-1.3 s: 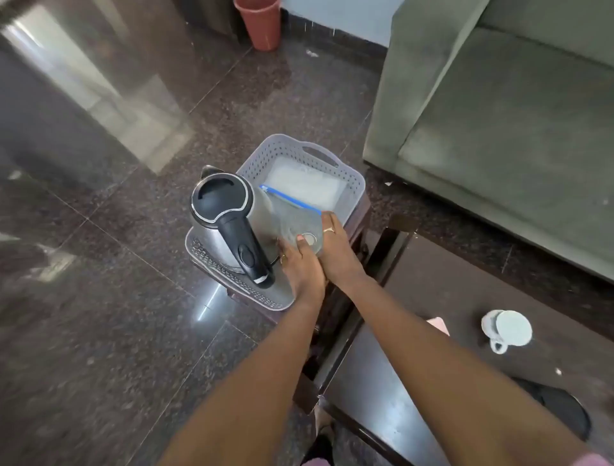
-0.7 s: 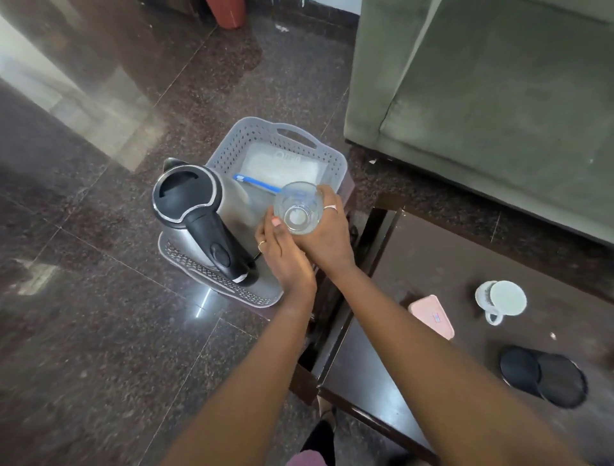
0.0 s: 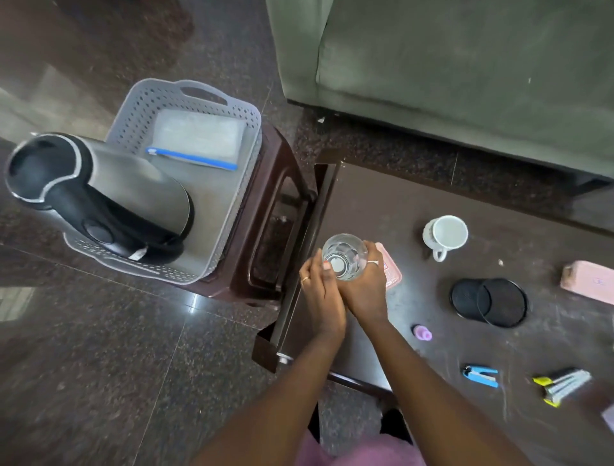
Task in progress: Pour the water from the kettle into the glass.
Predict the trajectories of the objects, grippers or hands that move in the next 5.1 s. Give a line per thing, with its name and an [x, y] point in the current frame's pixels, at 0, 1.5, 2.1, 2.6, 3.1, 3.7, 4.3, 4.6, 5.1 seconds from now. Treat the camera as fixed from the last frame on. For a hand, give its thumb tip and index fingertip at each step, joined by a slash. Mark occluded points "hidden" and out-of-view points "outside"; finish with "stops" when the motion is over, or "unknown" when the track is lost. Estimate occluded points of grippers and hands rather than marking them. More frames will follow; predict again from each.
clear drinking glass: [342, 258] [330, 257] [330, 257] [346, 250] [358, 245] stops
steel electric kettle: [101, 197] [104, 194] [100, 156] [407, 245] [438, 298] [437, 302] [435, 307] [437, 310] [441, 308]
right hand: [320, 266]/[350, 243] [83, 237]/[110, 239] [116, 203]/[135, 199] [470, 274]/[478, 263] [437, 279]/[475, 287] [417, 266]/[449, 267] [408, 269]/[438, 261] [411, 271]/[440, 265] [420, 276]/[452, 276]

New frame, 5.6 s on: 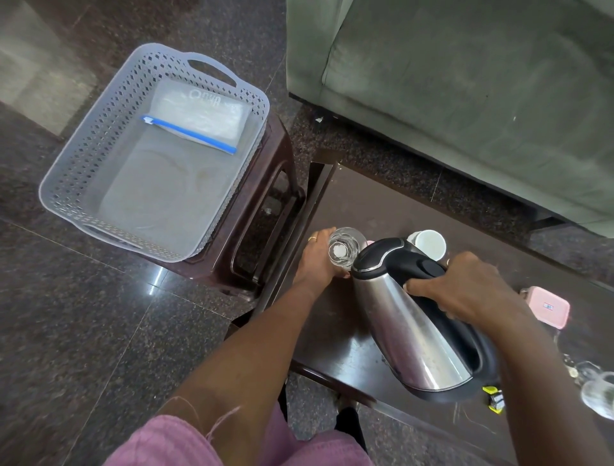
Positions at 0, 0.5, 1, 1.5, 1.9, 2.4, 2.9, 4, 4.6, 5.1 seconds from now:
steel electric kettle: [418, 317] [419, 318] [419, 319] [422, 322] [422, 313] [417, 303] stops
right hand: [406, 285]/[433, 289] [403, 283]/[431, 286] [403, 284]/[432, 288] [406, 285]/[440, 294] [403, 275]/[436, 283] [397, 267]/[430, 276] [396, 268]/[430, 274] [401, 267]/[436, 273] stops

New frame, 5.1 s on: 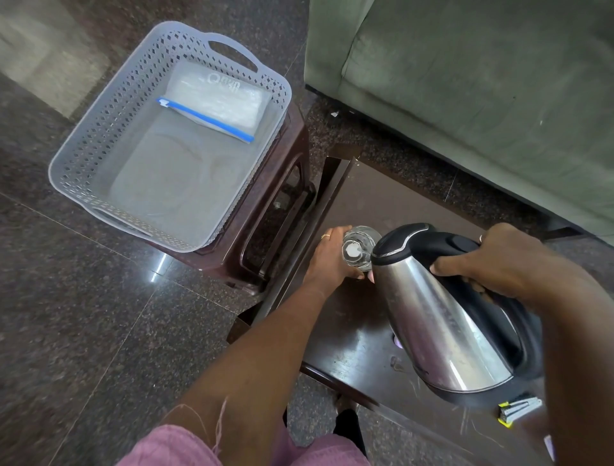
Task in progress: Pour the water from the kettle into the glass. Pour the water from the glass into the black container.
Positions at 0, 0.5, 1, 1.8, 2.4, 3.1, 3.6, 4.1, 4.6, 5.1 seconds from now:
clear drinking glass: [360, 247] [360, 248] [360, 247] [359, 248] [357, 248] [362, 251] [351, 251] [341, 252] stops
steel electric kettle: [450, 312] [454, 311] [452, 312] [450, 312] [447, 312] [440, 311] [339, 238] [250, 174] [171, 117] [151, 135]
right hand: [427, 269]/[465, 279] [431, 269]/[471, 280] [429, 272]/[468, 285] [423, 271]/[463, 285] [422, 270]/[460, 282] [466, 313]/[517, 333] unknown

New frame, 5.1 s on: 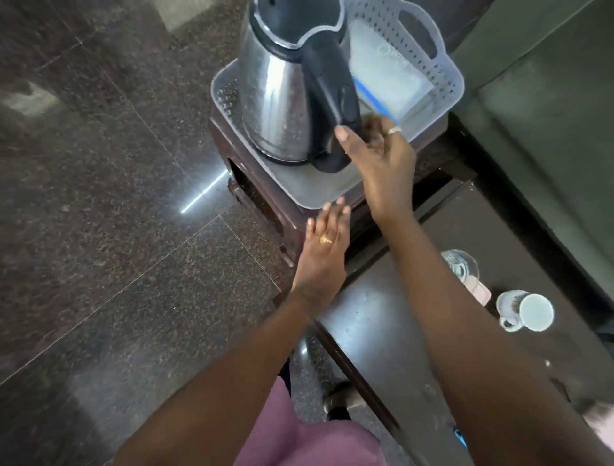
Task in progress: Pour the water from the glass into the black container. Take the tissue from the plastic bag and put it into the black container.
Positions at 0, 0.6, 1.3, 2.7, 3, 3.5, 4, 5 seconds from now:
clear drinking glass: [460, 267] [445, 270] outside [595, 357] [590, 356] [598, 363] stops
steel electric kettle: [293, 82] [274, 88] stops
plastic bag with blue zipper: [387, 75] [387, 75] [387, 75] [387, 75] [387, 75] [387, 75] [387, 75] [408, 59]
folded white tissue: [389, 72] [389, 72] [389, 72] [389, 72] [389, 72] [389, 72] [389, 72] [412, 52]
left hand: [327, 247]/[338, 208] [397, 276]/[421, 254] [531, 288]/[566, 275] [573, 357]/[584, 353] [569, 357]/[577, 353] [587, 364]/[596, 359] [519, 210]/[533, 191] [384, 89]/[370, 67]
right hand: [339, 128]/[351, 130] [421, 286]/[457, 242] [606, 332]/outside [573, 365]/outside [571, 365]/[612, 342] [591, 365]/outside [546, 203]/[562, 187] [425, 83]/[436, 66]

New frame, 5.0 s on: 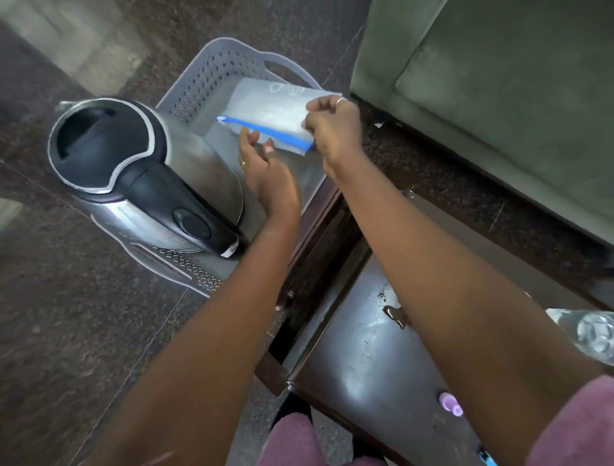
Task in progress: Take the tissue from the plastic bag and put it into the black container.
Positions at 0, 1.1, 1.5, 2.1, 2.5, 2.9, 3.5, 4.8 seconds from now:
plastic bag with blue zipper: [273, 115] [547, 360] [539, 392] [512, 395] [501, 364] [531, 369] [557, 337] [543, 332]
folded white tissue: [273, 110] [528, 360] [504, 398] [489, 397] [475, 371] [499, 378] [536, 304] [525, 320]
left hand: [265, 150]/[245, 130] [481, 313]/[504, 312] [471, 324]/[486, 330] [465, 314]/[498, 327] [441, 291]/[457, 294] [498, 290]/[515, 295] [551, 321]/[528, 309] [548, 343]/[543, 312]
right hand: [306, 127]/[306, 111] [591, 326]/[583, 341] outside [497, 331]/[491, 316] [558, 357]/[558, 350] [548, 335]/[535, 312] [543, 335]/[528, 332] [515, 322]/[526, 331]

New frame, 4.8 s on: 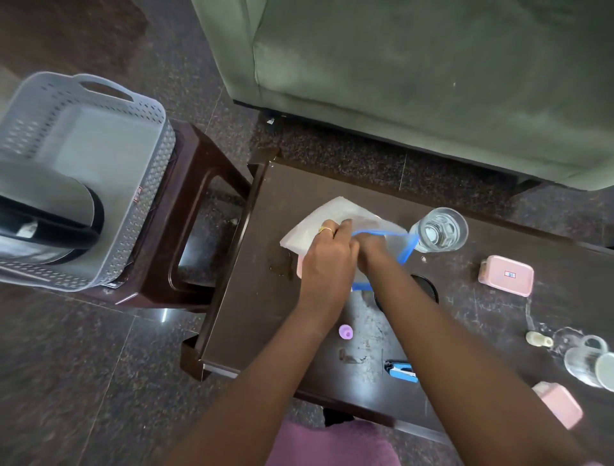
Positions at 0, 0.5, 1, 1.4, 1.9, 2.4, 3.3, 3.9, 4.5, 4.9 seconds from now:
plastic bag with blue zipper: [341, 229] [339, 230] [334, 233] [330, 238] [327, 224] [334, 221] [341, 234] stops
folded white tissue: [321, 223] [317, 227] [321, 230] [321, 238] [369, 228] [402, 263] [427, 301] [407, 297] [400, 292] [403, 291]
left hand: [346, 236]/[344, 215] [350, 250]/[348, 228] [351, 246]/[347, 222] [349, 259]/[349, 240] [332, 237]/[331, 239] [340, 234]/[337, 222] [354, 248]/[347, 232] stops
right hand: [349, 236]/[347, 237] [306, 260]/[314, 247] [340, 259]/[336, 245] [353, 256]/[337, 259] [373, 250]/[371, 239] [415, 254]/[409, 245] [431, 292]/[426, 286] [425, 296]/[417, 287] [413, 293]/[406, 283] [428, 288]/[427, 278]

